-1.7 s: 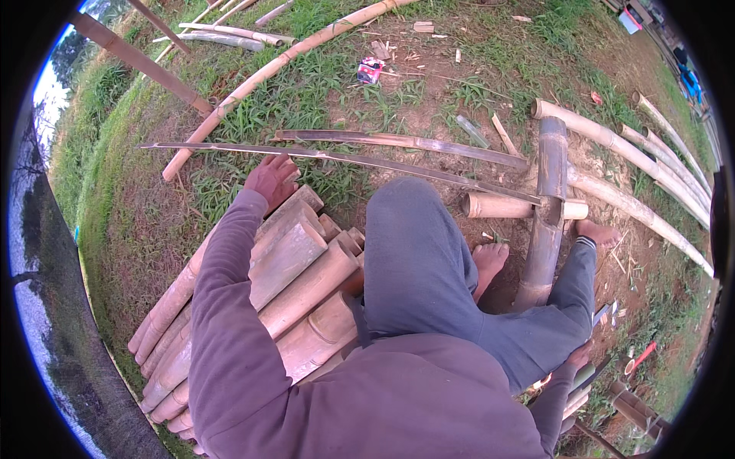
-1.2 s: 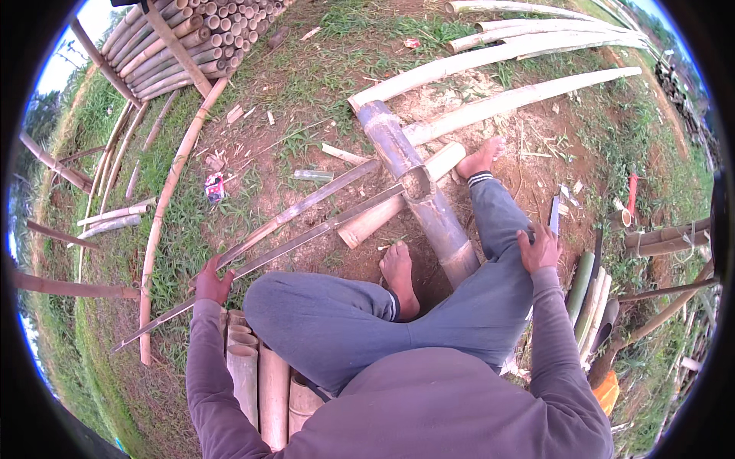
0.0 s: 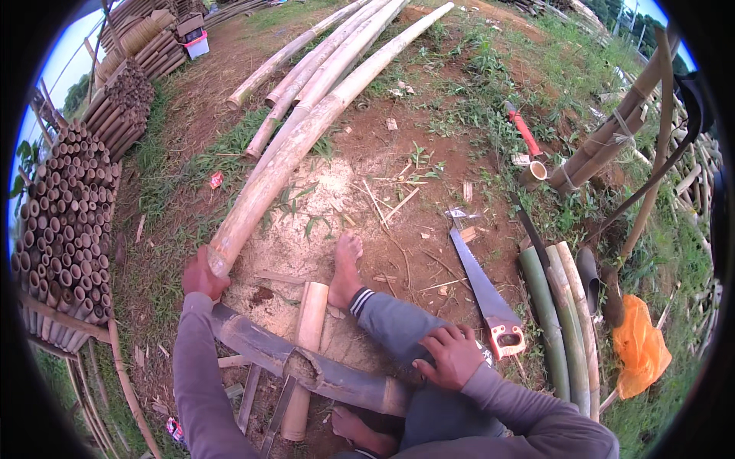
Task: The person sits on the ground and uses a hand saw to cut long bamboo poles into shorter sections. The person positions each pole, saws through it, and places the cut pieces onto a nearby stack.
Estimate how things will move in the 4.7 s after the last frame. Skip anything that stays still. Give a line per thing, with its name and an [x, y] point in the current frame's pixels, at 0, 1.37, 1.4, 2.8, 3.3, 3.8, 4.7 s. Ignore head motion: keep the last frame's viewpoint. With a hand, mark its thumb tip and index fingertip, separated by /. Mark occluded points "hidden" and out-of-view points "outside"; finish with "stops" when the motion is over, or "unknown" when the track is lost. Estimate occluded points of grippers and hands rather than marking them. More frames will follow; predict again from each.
long thick pale bamboo pole: [307, 134] outside outside outside outside outside [216, 405]
thin bamboo measuring strip: [276, 418] [276, 418] [276, 418] outside outside outside [203, 435]
left hand: [225, 281]/[205, 246] outside outside outside outside [225, 457]/outside [214, 416]/[205, 410]
right hand: [417, 366]/[424, 342] [261, 424]/[236, 408] [267, 402]/[235, 384] [308, 388]/[282, 379] [276, 386]/[264, 378] [262, 376]/[252, 368] [228, 357]/[223, 356]

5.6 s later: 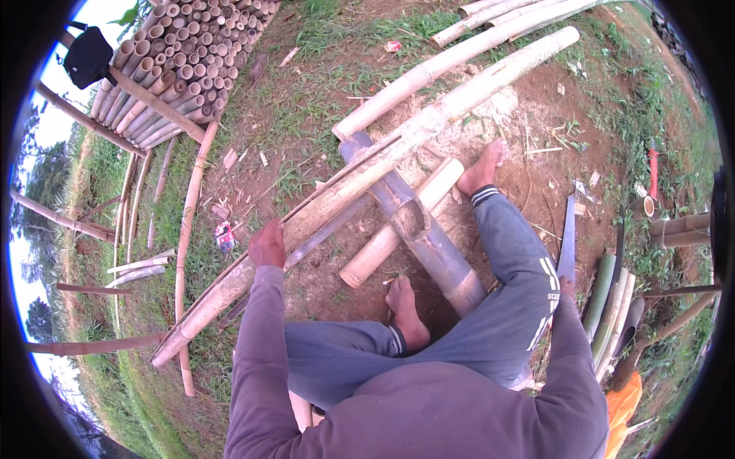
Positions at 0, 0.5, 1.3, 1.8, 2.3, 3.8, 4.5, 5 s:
long thick pale bamboo pole: [362, 178] [358, 175] [354, 181] [352, 182] [354, 177] [344, 190] [380, 232] [382, 226]
thin bamboo measuring strip: [281, 221] [276, 224] [276, 227] [277, 227] [276, 228] [312, 329] stops
hand saw with orange handle: [567, 255] [562, 260] [437, 183] [436, 182] [432, 176] [434, 175] [477, 209] [464, 237]
left hand: [280, 226]/[275, 219] [273, 227]/[268, 222] [278, 231]/[272, 224] [277, 233]/[272, 225] [278, 233]/[273, 228] [341, 277]/[328, 260] [352, 268]/[342, 234] [387, 254]/[371, 209]
right hand: [557, 278]/[563, 277] [548, 298]/[552, 301] [471, 232]/[476, 210] [476, 234]/[481, 213] [472, 225]/[476, 203] [475, 222]/[481, 198] [512, 266]/[521, 242] [496, 288]/[510, 270]

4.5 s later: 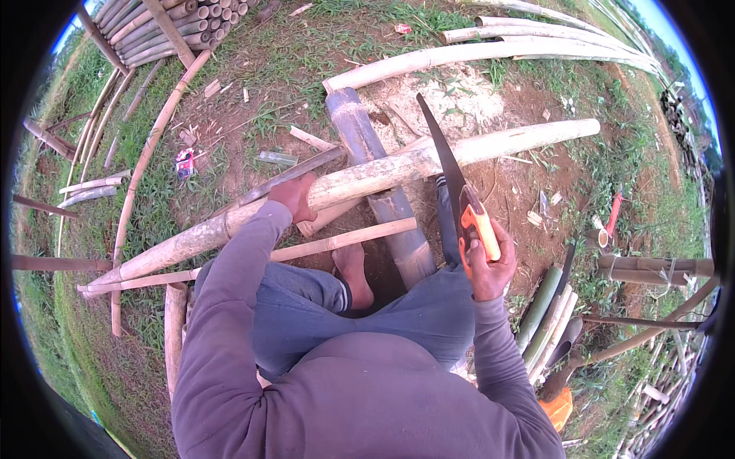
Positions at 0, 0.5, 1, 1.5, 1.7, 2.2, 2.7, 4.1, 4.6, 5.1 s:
hand saw with orange handle: [454, 178] [434, 201] [440, 196] [436, 199] [435, 199] [436, 204] [439, 216] [432, 184] [437, 207] [445, 231]
left hand: [311, 213]/[310, 177] [349, 207]/[346, 158] [356, 198]/[348, 165] [355, 199]/[346, 168] [356, 199]/[346, 167] [357, 199]/[347, 168] [355, 198]/[346, 165] [359, 200]/[352, 168] [357, 203]/[350, 171] [354, 202]/[346, 171]
right hand: [475, 240]/[488, 220] [455, 259]/[472, 245] [461, 252]/[464, 245] [456, 259]/[468, 240] [457, 257]/[467, 237] [458, 262]/[469, 243] [462, 279]/[472, 258] [457, 238]/[462, 224] [461, 266]/[468, 248] [471, 299]/[479, 278]

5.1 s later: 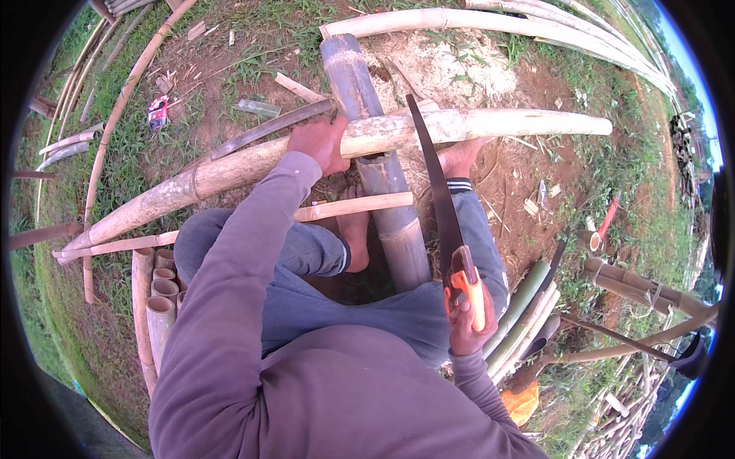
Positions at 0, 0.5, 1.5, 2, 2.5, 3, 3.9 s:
hand saw with orange handle: [446, 216] [448, 228] [427, 123] [449, 211] [438, 178] [432, 149] [431, 135]
right hand: [464, 298]/[475, 274] [463, 306]/[473, 283] [439, 190]/[444, 180] [466, 297]/[469, 290] [452, 252]/[455, 250] [445, 216]/[447, 216] [443, 197]/[447, 198]

